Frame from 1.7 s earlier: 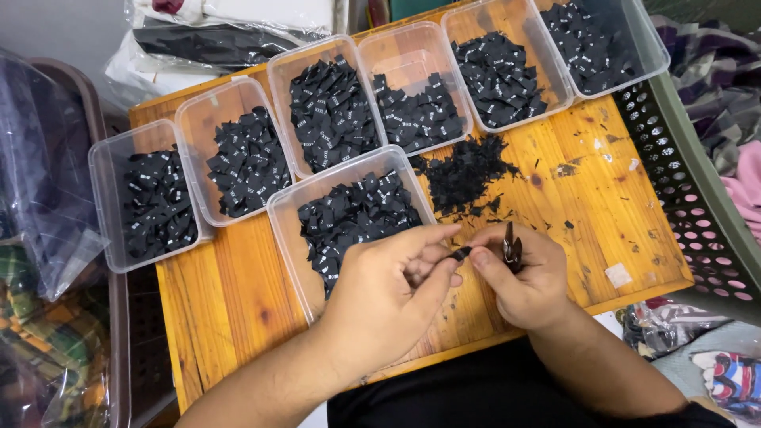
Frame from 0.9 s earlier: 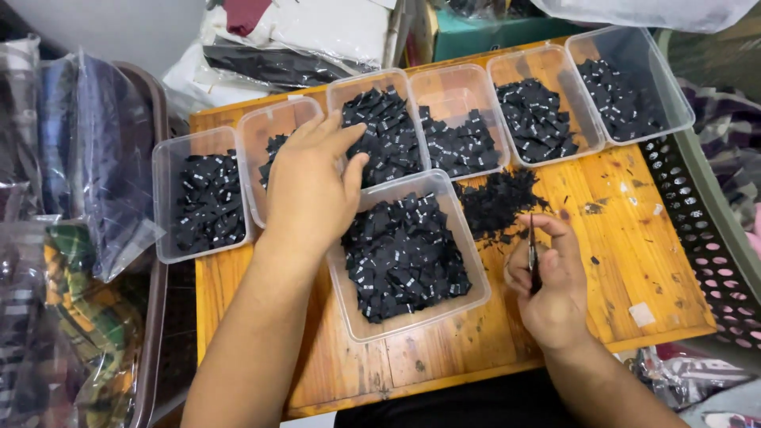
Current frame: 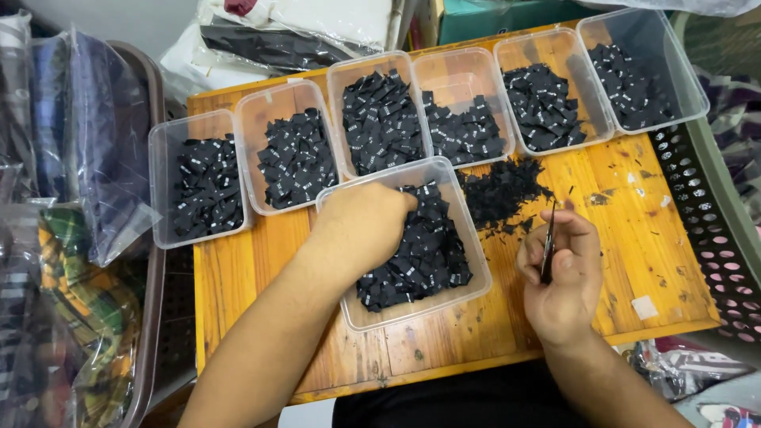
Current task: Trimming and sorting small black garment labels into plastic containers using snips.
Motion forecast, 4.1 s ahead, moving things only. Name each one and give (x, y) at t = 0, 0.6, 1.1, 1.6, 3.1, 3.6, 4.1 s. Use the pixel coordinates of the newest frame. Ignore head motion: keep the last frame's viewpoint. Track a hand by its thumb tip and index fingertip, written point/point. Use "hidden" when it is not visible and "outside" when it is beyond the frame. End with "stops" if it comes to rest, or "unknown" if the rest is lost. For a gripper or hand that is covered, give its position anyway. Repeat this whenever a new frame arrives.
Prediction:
metal thread snips: (548, 247) (548, 245) (546, 241) (542, 237) (541, 281) (545, 276) (537, 269)
small black garment label: hidden (403, 198) hidden hidden (505, 267) (496, 272) (507, 274)
left hand: (395, 215)/(405, 211) (402, 207)/(413, 196) (402, 193)/(409, 207) (409, 209)/(402, 216) (496, 266)/(511, 246) (507, 285)/(515, 264) (505, 276)/(507, 278)
right hand: (571, 248)/(551, 213) (563, 246)/(550, 213) (555, 245)/(547, 215) (543, 245)/(537, 211) (509, 281)/(507, 263) (510, 274)/(512, 274) (518, 280)/(511, 267)

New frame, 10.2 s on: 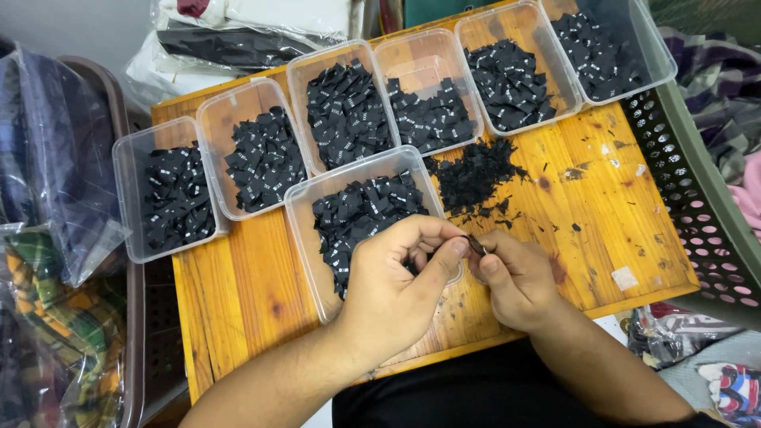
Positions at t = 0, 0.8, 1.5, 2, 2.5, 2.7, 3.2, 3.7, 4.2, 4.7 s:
metal thread snips: (478, 246) (478, 247) (490, 238) (496, 238) (504, 245) (506, 257) (508, 281) (508, 259) (515, 260) (507, 261)
small black garment label: hidden hidden hidden hidden hidden (446, 281) (453, 288) (463, 252) (476, 251) (474, 254)
left hand: (460, 244)/(464, 240) (462, 246)/(465, 243) (457, 246)/(464, 240) (468, 257)/(480, 255) (470, 269)/(456, 268) (471, 283)/(453, 286) (467, 299)/(461, 297) (464, 257)/(477, 246) (469, 257)/(474, 246) (470, 259)/(472, 256)
right hand: (486, 260)/(472, 265) (487, 260)/(468, 263) (501, 256)/(470, 247) (500, 253)/(491, 229) (493, 257)/(494, 230) (483, 255)/(485, 239) (480, 278)/(482, 269) (486, 260)/(481, 243) (489, 257)/(487, 245) (483, 260)/(483, 254)

